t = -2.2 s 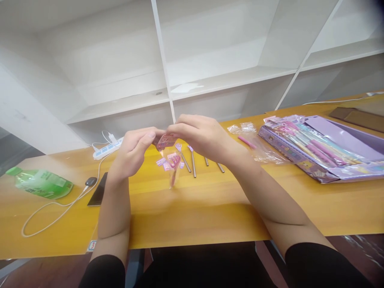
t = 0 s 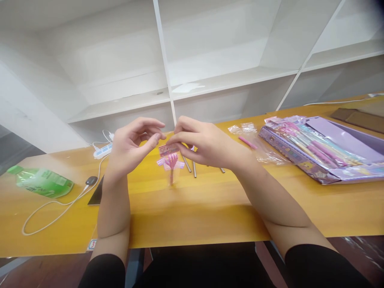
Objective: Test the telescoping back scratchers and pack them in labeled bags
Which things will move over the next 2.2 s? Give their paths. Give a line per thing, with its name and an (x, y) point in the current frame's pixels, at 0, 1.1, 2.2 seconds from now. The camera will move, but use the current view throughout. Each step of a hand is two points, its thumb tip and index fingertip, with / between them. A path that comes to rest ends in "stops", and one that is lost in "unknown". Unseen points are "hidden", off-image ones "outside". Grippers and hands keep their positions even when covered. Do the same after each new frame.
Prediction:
left hand: (162, 136)/(163, 127) (173, 151)/(171, 142) (172, 151)/(165, 145)
right hand: (176, 144)/(169, 146) (175, 145)/(172, 148) (171, 151)/(169, 147)

